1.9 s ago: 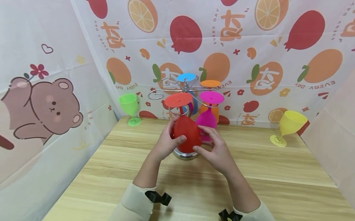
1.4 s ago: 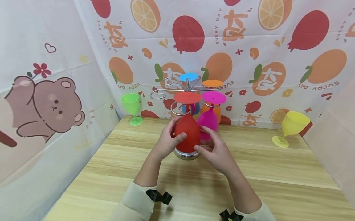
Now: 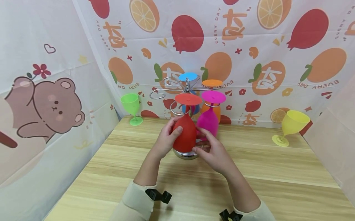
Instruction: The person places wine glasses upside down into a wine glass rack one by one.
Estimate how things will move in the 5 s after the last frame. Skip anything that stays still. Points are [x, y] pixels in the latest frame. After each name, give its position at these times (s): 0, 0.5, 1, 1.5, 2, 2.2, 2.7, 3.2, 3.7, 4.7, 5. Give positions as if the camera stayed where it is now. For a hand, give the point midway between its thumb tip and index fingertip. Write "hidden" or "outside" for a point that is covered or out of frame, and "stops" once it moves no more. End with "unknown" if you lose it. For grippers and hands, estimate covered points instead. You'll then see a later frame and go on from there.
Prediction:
red plastic wine glass: [185, 126] [184, 130] [183, 128] [184, 128] [183, 129] [184, 129] [222, 124] stops
chrome wine glass rack: [187, 113] [187, 113] [187, 113] [187, 113] [187, 113] [187, 113] [187, 113] [187, 115] [187, 116] [197, 120] [199, 119]
left hand: [175, 122] [174, 125] [173, 124] [176, 125] [176, 125] [176, 125] [168, 119] [172, 120] [177, 125] [188, 131] [190, 132]
right hand: [184, 139] [183, 141] [181, 141] [181, 141] [181, 142] [183, 140] [210, 113] [202, 104] [203, 104] [225, 94] [225, 90]

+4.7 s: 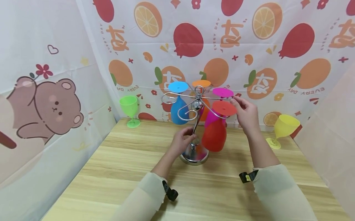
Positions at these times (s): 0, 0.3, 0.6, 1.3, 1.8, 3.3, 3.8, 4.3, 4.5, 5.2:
yellow plastic wine glass: [284, 128] [284, 128] [284, 128] [284, 128] [280, 127] [271, 129] [268, 133] [251, 141] [242, 142] [228, 140]
left hand: [187, 133] [189, 133] [192, 134] [193, 136] [191, 139] [194, 140] [194, 140] [191, 134] [190, 133] [207, 146]
right hand: [223, 97] [223, 94] [223, 93] [248, 102] [269, 111] [262, 118] [257, 124] [237, 132] [232, 132] [227, 131]

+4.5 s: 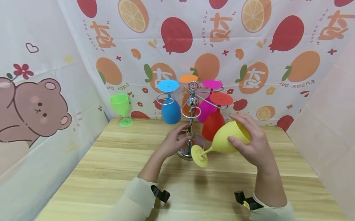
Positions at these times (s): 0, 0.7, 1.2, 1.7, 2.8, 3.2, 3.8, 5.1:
yellow plastic wine glass: [226, 139] [213, 138] [204, 137] [197, 142] [203, 129] [200, 126] [194, 126] [197, 127]
left hand: [181, 131] [199, 143] [191, 138] [184, 138] [188, 131] [185, 128] [181, 127] [185, 129]
right hand: [222, 128] [217, 128] [208, 128] [192, 144] [201, 130] [196, 131] [196, 131] [192, 134]

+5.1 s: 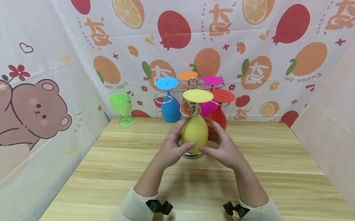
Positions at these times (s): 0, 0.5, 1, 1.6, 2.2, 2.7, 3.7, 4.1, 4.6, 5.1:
left hand: [184, 129] [185, 129] [183, 129] [184, 132] [181, 129] [182, 132] [180, 130] [180, 131] [180, 130] [169, 121]

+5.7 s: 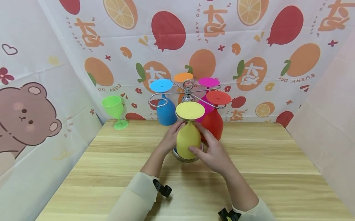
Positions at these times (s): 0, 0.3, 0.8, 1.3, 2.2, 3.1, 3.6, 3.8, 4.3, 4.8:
yellow plastic wine glass: [189, 135] [190, 136] [190, 136] [193, 135] [206, 128] stops
green plastic wine glass: [115, 110] [115, 110] [115, 110] [115, 110] [115, 110] [115, 110] [118, 110] [117, 111] [114, 118] [119, 132]
left hand: [178, 122] [183, 127] [183, 132] [184, 133] [186, 136] [111, 109] [110, 97] [112, 99] [110, 106] [111, 114]
right hand: [182, 136] [183, 136] [183, 137] [186, 136] [198, 128] stops

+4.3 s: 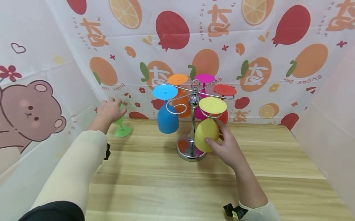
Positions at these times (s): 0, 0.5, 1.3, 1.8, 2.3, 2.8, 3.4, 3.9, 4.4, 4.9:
green plastic wine glass: [118, 117] [121, 131] [163, 154] [176, 150] [180, 147] [177, 144] [176, 136] [179, 134] [180, 133] [177, 130]
left hand: [114, 105] [115, 113] [151, 127] [163, 127] [165, 133] [168, 140] [164, 131] [165, 130] stops
right hand: [200, 129] [201, 127] [218, 134] [176, 149] [181, 141] [184, 138] [181, 138] stops

